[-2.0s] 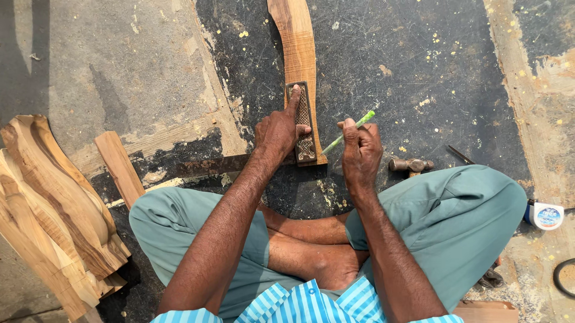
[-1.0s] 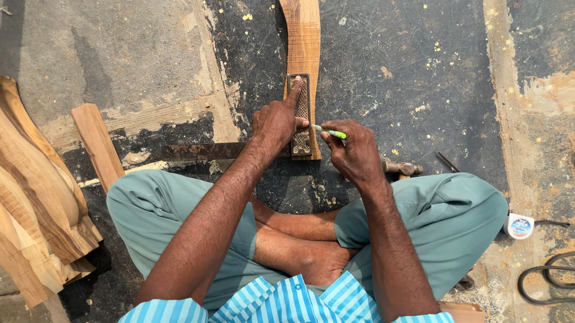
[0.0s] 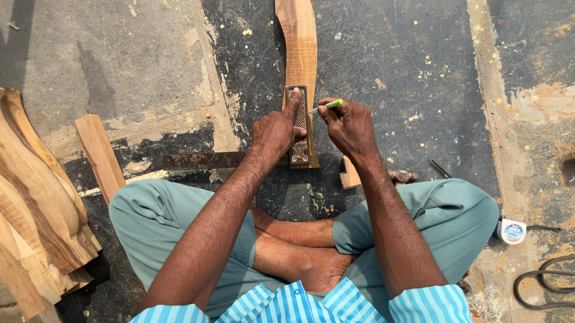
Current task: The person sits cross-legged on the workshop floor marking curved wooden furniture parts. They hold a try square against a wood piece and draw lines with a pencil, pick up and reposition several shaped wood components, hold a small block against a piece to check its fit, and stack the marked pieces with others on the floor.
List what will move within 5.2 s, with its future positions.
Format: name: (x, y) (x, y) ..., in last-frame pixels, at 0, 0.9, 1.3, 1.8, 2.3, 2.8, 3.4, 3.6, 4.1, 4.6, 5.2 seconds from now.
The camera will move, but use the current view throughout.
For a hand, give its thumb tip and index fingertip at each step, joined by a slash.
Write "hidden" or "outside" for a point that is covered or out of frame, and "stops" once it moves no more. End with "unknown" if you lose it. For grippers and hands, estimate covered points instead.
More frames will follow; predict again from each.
curved wooden furniture leg: (301, 63) (302, 58) (286, 75) (266, 92) (253, 115) stops
metal try square: (298, 139) (203, 125) (121, 178) (89, 212) (128, 203) (322, 80) (298, 92) (297, 97) stops
green pen: (326, 107) (302, 137) (315, 150) (322, 134) (353, 139) (329, 172) (333, 156) (331, 160) (336, 152) (366, 130) (353, 128)
left hand: (306, 136)/(296, 92) (214, 127)/(189, 134) (141, 170)/(109, 177) (116, 199)/(87, 200) (140, 190)/(143, 184) (298, 102)/(278, 99) (290, 136)/(311, 92) (294, 134)/(315, 93) (296, 130)/(317, 96) (292, 131)/(315, 99) (291, 130)/(314, 99)
right hand: (320, 111)/(319, 108) (285, 157)/(322, 126) (309, 164)/(311, 138) (324, 162)/(325, 128) (331, 150)/(333, 138) (305, 160)/(295, 159) (310, 150)/(303, 154) (313, 150)/(311, 151) (323, 147)/(323, 133) (360, 128)/(360, 125) (345, 126)/(347, 121)

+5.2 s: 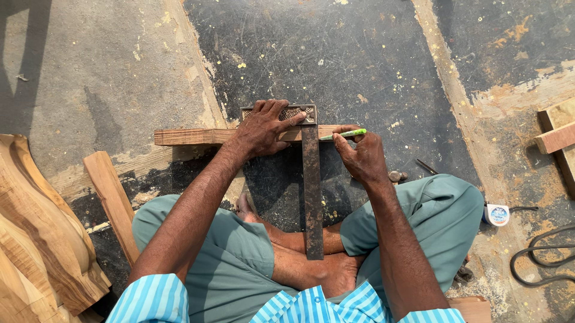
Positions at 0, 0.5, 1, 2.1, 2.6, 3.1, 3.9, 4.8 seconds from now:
curved wooden furniture leg: (253, 135) (253, 135) (253, 135) (258, 132) (272, 143) (299, 175) (306, 189) (312, 191)
metal try square: (293, 115) (294, 115) (294, 115) (90, 205) stops
green pen: (344, 135) (342, 125) (337, 149) (320, 149) stops
small L-shaped wooden gauge block: (359, 169) (359, 169) (359, 169) (359, 169) (359, 169) (359, 169) (341, 134) (290, 133)
left hand: (286, 147)/(304, 117) (286, 146)/(305, 117) (287, 146)/(305, 116) (117, 198)/(81, 193) (198, 182)/(173, 135) (289, 208)/(293, 203) (316, 197)/(281, 180) (329, 181)/(294, 155)
right hand: (336, 136)/(336, 132) (335, 129)/(336, 121) (329, 151)/(331, 144) (329, 147)/(348, 114) (323, 138)/(325, 119) (360, 123)/(374, 101) (342, 142)/(343, 125) (291, 144)/(300, 128)

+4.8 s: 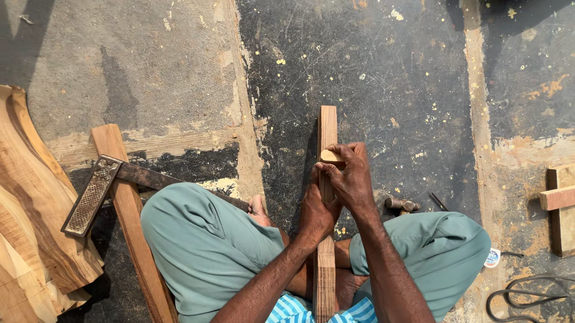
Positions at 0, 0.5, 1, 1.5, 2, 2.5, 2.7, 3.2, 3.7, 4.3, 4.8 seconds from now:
curved wooden furniture leg: (327, 206) (328, 204) (328, 204) (324, 203) (300, 178) (305, 151) (315, 138) (304, 143) (302, 145) (311, 139) (318, 133)
small L-shaped wooden gauge block: (332, 157) (332, 145) (332, 133) (379, 172) (350, 207) (323, 240) (362, 227) (352, 230) (355, 232) (341, 234) (319, 213)
left hand: (343, 198)/(313, 165) (344, 199)/(314, 167) (340, 198)/(315, 164) (342, 183)/(314, 156) (336, 200)/(346, 217) (291, 185)/(314, 203) (297, 190)/(318, 200) (303, 200)/(320, 208) (299, 202)/(314, 208) (298, 193)/(319, 202) (303, 180)/(326, 187)
right hand: (317, 158)/(328, 143) (315, 151)/(327, 136) (317, 150)/(327, 136) (371, 168)/(369, 168) (359, 287)/(360, 271) (315, 238)/(322, 231) (361, 226)/(351, 216) (354, 236)/(351, 218) (359, 239)/(356, 222) (339, 240)/(338, 221) (305, 222)/(319, 207)

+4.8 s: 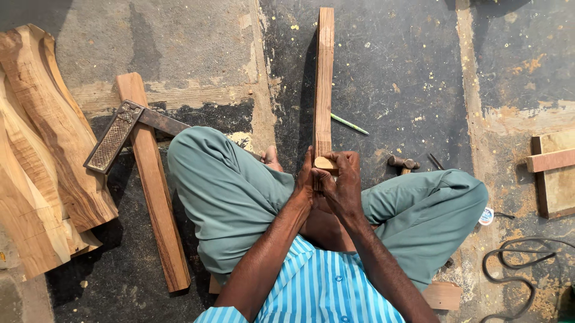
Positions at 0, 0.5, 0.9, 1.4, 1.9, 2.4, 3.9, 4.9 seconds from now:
curved wooden furniture leg: (323, 99) (322, 97) (318, 94) (315, 94) (287, 87) outside outside outside
small L-shaped wooden gauge block: (326, 163) (325, 151) (321, 170) (318, 154) (342, 164) (334, 161) (323, 159) (320, 162)
left hand: (308, 146)/(329, 154) (308, 142)/(329, 150) (304, 141)/(326, 149) (306, 140)/(327, 149) (241, 124)/(260, 127) outside outside outside
right hand: (312, 173)/(325, 161) (314, 166)/(324, 156) (310, 170)/(322, 157) (306, 160)/(318, 147) (334, 163)/(341, 157) (324, 162)/(330, 158) (324, 156)/(332, 151) (324, 154)/(329, 151)

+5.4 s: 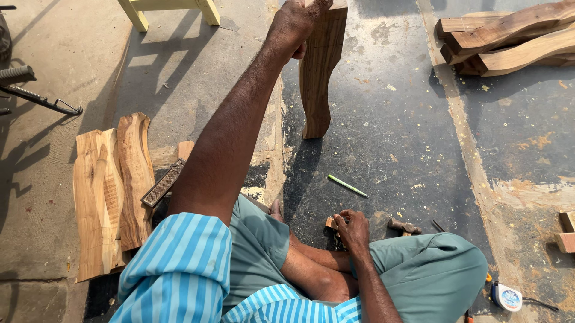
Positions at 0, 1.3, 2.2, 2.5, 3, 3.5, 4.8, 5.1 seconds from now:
curved wooden furniture leg: (317, 75) (317, 77) (317, 78) (317, 77) (314, 77) (316, 79) (314, 88) (283, 106)
small L-shaped wooden gauge block: (332, 223) (332, 224) (334, 225) (337, 226) (338, 227) (337, 227) (343, 229) (343, 229)
left hand: outside/(313, 1) outside/(317, 21) (334, 0)/(309, 0) (342, 15)/outside (333, 11)/(319, 1) (340, 18)/(320, 2) (323, 23)/(313, 9) (258, 72)/(241, 37)

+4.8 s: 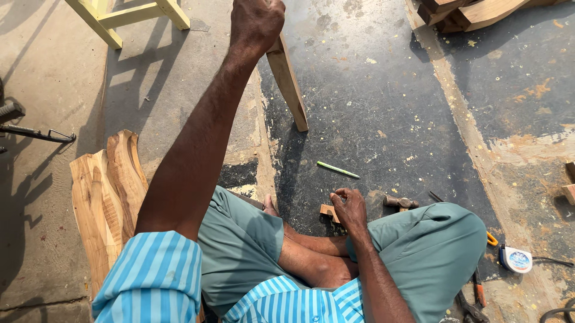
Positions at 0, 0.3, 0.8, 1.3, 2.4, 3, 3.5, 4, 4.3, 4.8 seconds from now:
curved wooden furniture leg: (284, 72) (252, 96) (222, 156) (250, 206) (298, 77) (295, 69) stops
left hand: (279, 2)/outside (217, 66)/(194, 32) (154, 148)/(142, 127) (208, 234)/(194, 214) (285, 30)/(266, 21) (277, 14)/outside (278, 19)/(263, 7) outside (287, 7)/outside (291, 35)/outside
right hand: (332, 194)/(337, 192) (328, 194)/(333, 191) (319, 191)/(321, 185) (291, 178)/(286, 168) (357, 196)/(355, 190) stops

